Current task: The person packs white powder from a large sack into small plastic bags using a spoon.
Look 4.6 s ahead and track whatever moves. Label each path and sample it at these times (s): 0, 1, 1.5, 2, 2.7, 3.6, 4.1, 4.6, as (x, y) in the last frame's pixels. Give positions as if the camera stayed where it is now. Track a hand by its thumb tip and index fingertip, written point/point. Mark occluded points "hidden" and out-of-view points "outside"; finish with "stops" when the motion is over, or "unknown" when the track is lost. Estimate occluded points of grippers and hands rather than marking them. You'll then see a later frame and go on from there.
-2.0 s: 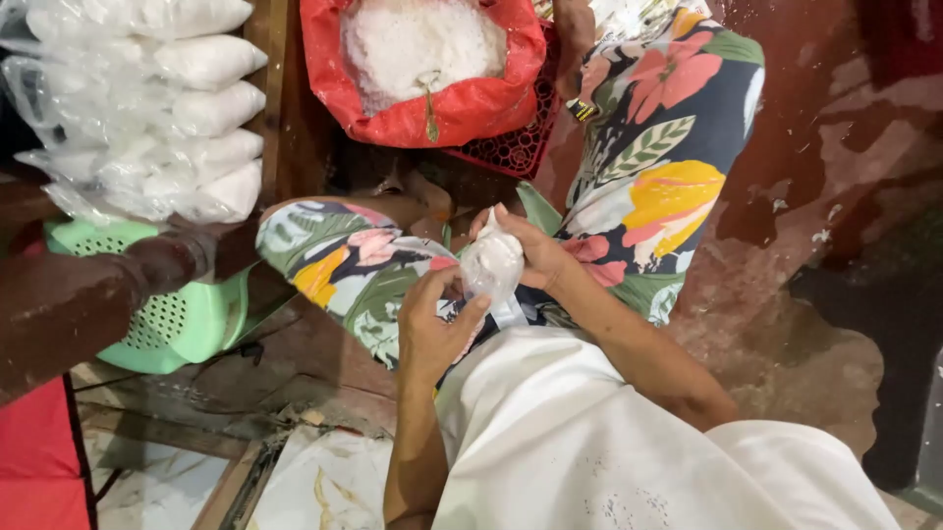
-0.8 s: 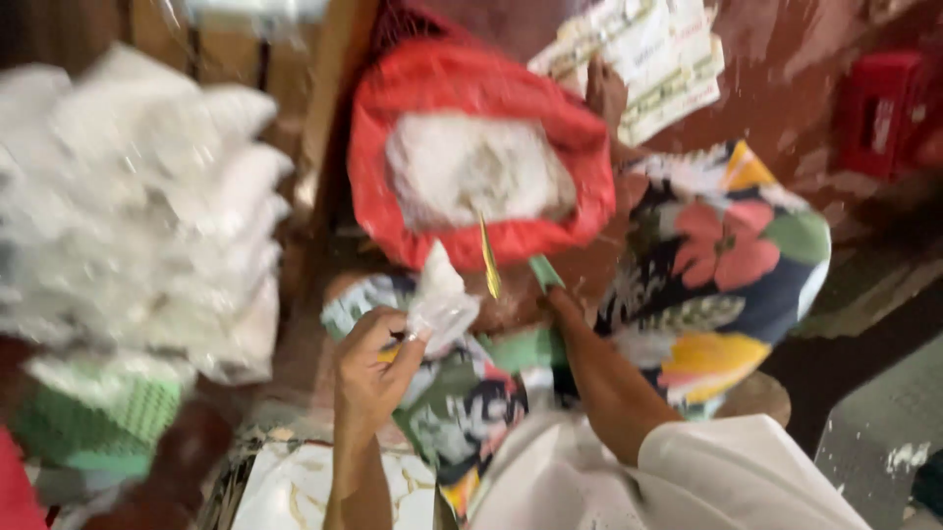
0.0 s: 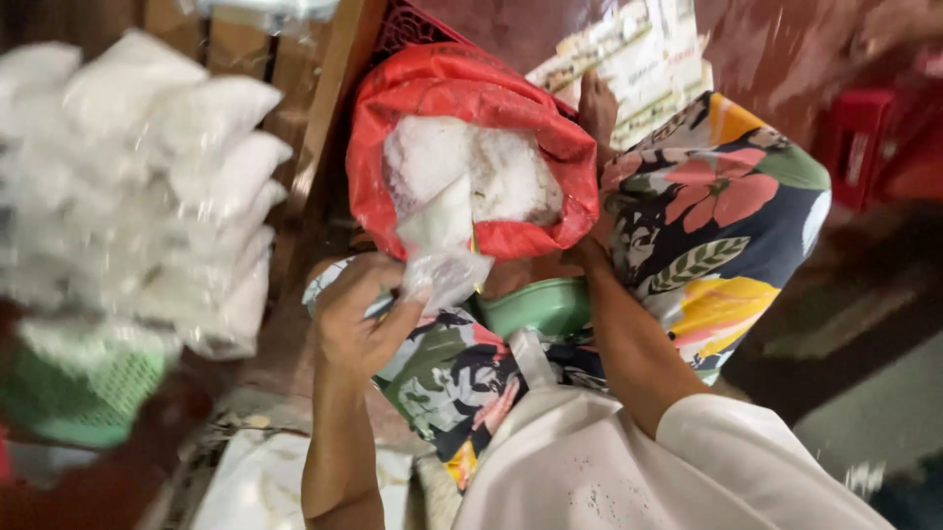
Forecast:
small clear plastic bag of white powder: (441, 246) (612, 384) (689, 313) (730, 220) (682, 207) (618, 219) (588, 215) (576, 220)
gold spoon: (473, 244) (473, 244) (473, 244) (473, 244) (473, 244) (433, 185) (415, 251) (545, 288)
left hand: (429, 278)/(417, 283) (610, 430)/(599, 431) (292, 363)/(285, 372) (295, 382)/(297, 380) (496, 282)/(498, 242) (411, 191)/(417, 187) (371, 290)/(396, 260) (541, 333)/(547, 298)
right hand: (571, 252)/(571, 251) (621, 317)/(558, 321) (738, 283)/(645, 270) (794, 198)/(695, 178) (715, 165)/(672, 155) (654, 183)/(635, 183) (624, 180)/(604, 174) (602, 178)/(580, 185)

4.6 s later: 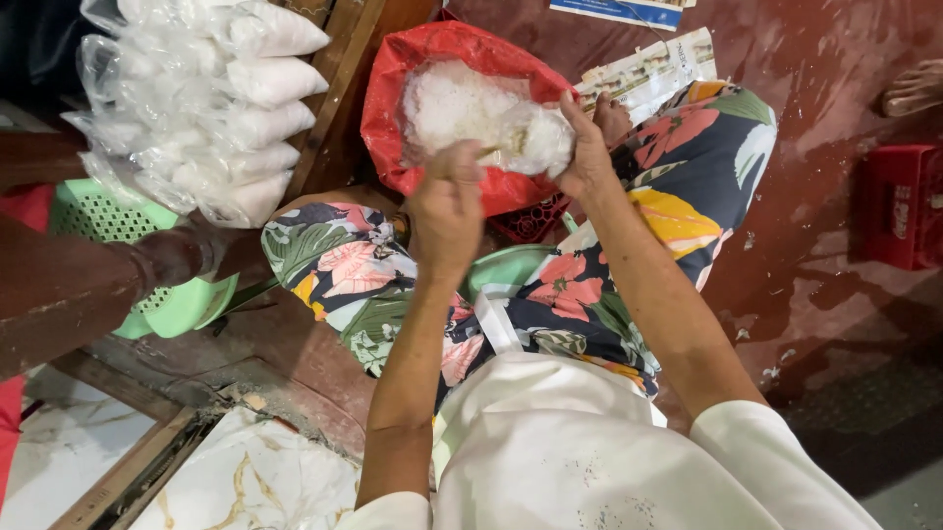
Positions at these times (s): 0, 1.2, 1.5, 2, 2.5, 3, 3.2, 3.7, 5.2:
small clear plastic bag of white powder: (539, 140) (555, 127) (553, 127) (548, 129) (547, 138) (546, 143) (545, 141) (552, 128) (550, 128)
gold spoon: (486, 150) (434, 130) (451, 145) (413, 145) hidden hidden hidden (440, 118) (449, 134)
left hand: (467, 163)/(482, 148) (407, 126)/(416, 125) (428, 142)/(440, 141) (369, 148)/(398, 144) (526, 181)/(545, 154) (535, 187)/(538, 167) (532, 176)/(540, 154) (414, 125)/(425, 118) (422, 141)/(441, 131)
right hand: (559, 95)/(545, 108) (577, 99)/(585, 95) (580, 92)/(578, 93) (573, 96)/(577, 96) (573, 91)/(553, 107) (580, 87)/(542, 124) (582, 87)/(534, 119) (580, 87)/(565, 93) (583, 89)/(560, 102)

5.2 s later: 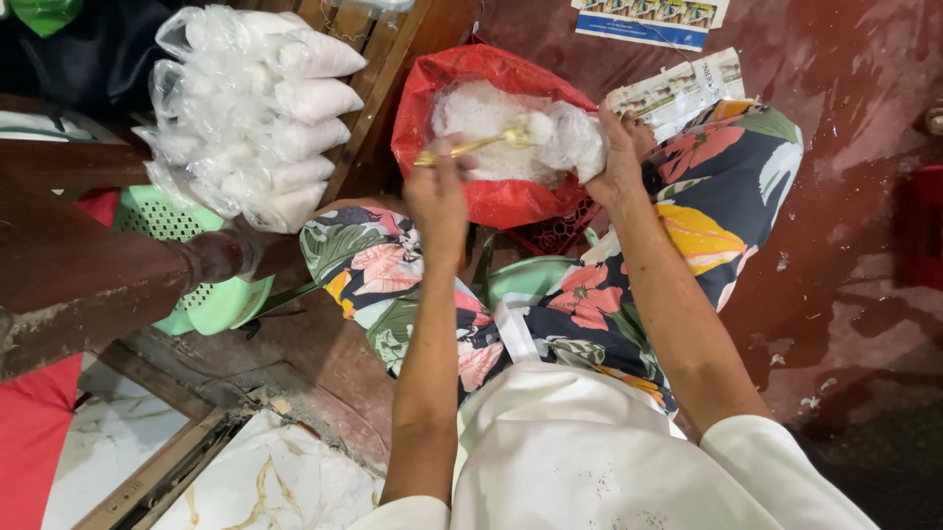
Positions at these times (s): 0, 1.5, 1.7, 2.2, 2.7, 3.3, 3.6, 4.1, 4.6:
left hand: (448, 148)/(466, 139) (474, 149)/(478, 144) (458, 155)/(469, 152) (445, 149)/(464, 140) (552, 191)/(561, 170) (439, 140)/(445, 132) (466, 145)/(467, 135) (458, 162)/(468, 157) (459, 160)/(476, 154)
right hand: (604, 102)/(581, 115) (594, 108)/(603, 105) (597, 108)/(590, 110) (599, 103)/(579, 117) (606, 105)/(570, 112) (603, 104)/(581, 110) (608, 103)/(580, 112) stops

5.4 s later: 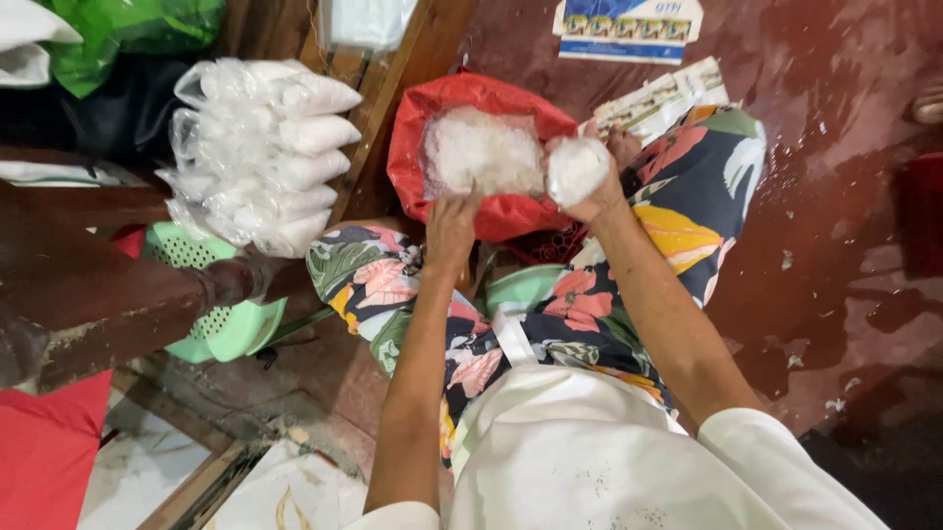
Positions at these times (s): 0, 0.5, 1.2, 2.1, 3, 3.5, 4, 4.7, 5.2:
small clear plastic bag of white powder: (576, 171) (555, 208) (535, 250) (551, 239) (614, 183) (595, 184) (570, 187) (553, 187) (563, 192)
gold spoon: (474, 187) (461, 219) (461, 219) (461, 219) (438, 171) (428, 149) (432, 170) (462, 190) (500, 215)
left hand: (474, 207)/(479, 189) (537, 222)/(526, 226) (523, 254)/(527, 211) (546, 271)/(542, 268) (458, 166)/(458, 163) (428, 146)/(424, 150) (412, 166)/(428, 173) (467, 220)/(474, 202) (489, 233)/(505, 224)
right hand: (596, 125)/(560, 142) (564, 163)/(523, 183) (560, 200)/(535, 210) (575, 198)/(544, 220) (623, 159)/(586, 161) (605, 147)/(571, 167) (587, 132)/(561, 153) (581, 148)/(560, 143) (586, 150)/(566, 147)

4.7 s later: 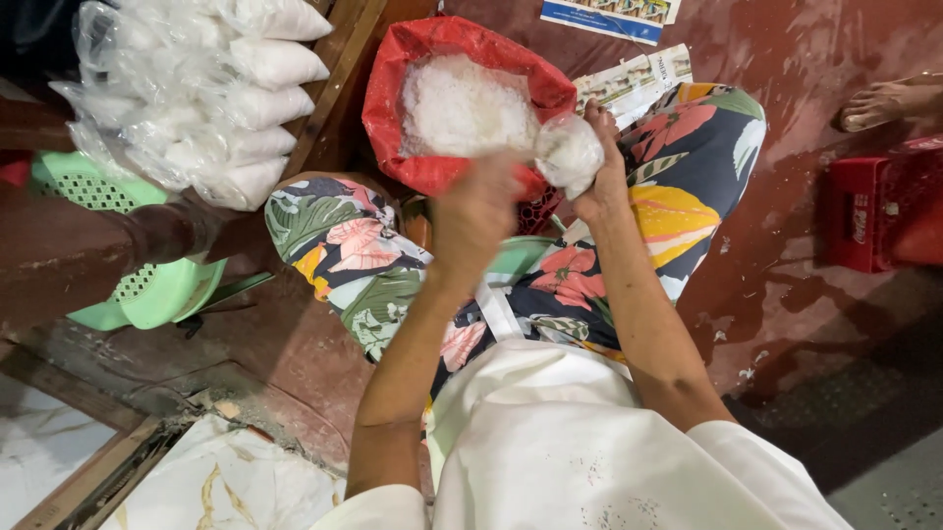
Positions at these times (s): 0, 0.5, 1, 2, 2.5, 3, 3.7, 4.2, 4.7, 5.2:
gold spoon: (498, 145) (570, 173) (434, 137) (454, 124) (474, 137) (577, 166) (573, 165) (429, 102) (455, 123) (430, 133)
left hand: (501, 178)/(514, 157) (537, 193)/(554, 185) (404, 102)/(403, 116) (424, 117)/(435, 121) (431, 134)/(453, 131) (569, 200)/(582, 181) (540, 192)/(556, 187) (415, 110)/(413, 95) (436, 125)/(445, 116) (390, 132)/(412, 126)
right hand: (607, 113)/(581, 105) (609, 116)/(585, 111) (616, 111)/(596, 96) (610, 108)/(592, 99) (607, 108)/(571, 117) (606, 122)/(562, 125) (600, 124)/(559, 132) (598, 123)/(580, 138) (602, 111)/(579, 128) (601, 115)/(567, 131)

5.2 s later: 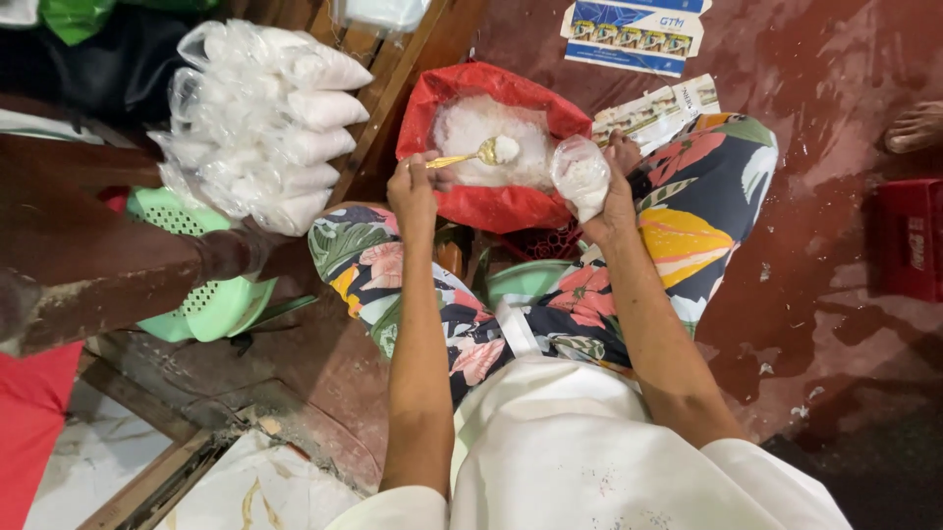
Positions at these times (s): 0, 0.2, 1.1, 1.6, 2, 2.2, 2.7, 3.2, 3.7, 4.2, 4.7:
small clear plastic bag of white powder: (581, 175) (572, 176) (552, 192) (589, 184) (588, 175) (583, 172) (566, 162) (555, 174) (570, 179) (588, 172) (581, 170)
gold spoon: (455, 159) (463, 166) (530, 188) (456, 117) (472, 124) (469, 144) (431, 150) (534, 172) (458, 134) (454, 123) (488, 145)
left hand: (419, 159)/(439, 154) (419, 160)/(443, 157) (511, 208)/(520, 204) (441, 119)/(448, 114) (457, 128)/(464, 121) (453, 147)/(462, 140) (401, 151)/(423, 143) (542, 208)/(549, 187) (445, 146)/(456, 143) (445, 112)/(447, 114) (480, 153)/(481, 149)
right hand: (612, 138)/(581, 154) (606, 135)/(574, 152) (595, 152)/(562, 166) (604, 137)/(579, 163) (610, 136)/(586, 157) (608, 134)/(581, 152) (591, 126)/(573, 127) (569, 133)/(536, 142) (592, 138)/(565, 153) (607, 141)/(587, 153) (602, 136)/(581, 148)

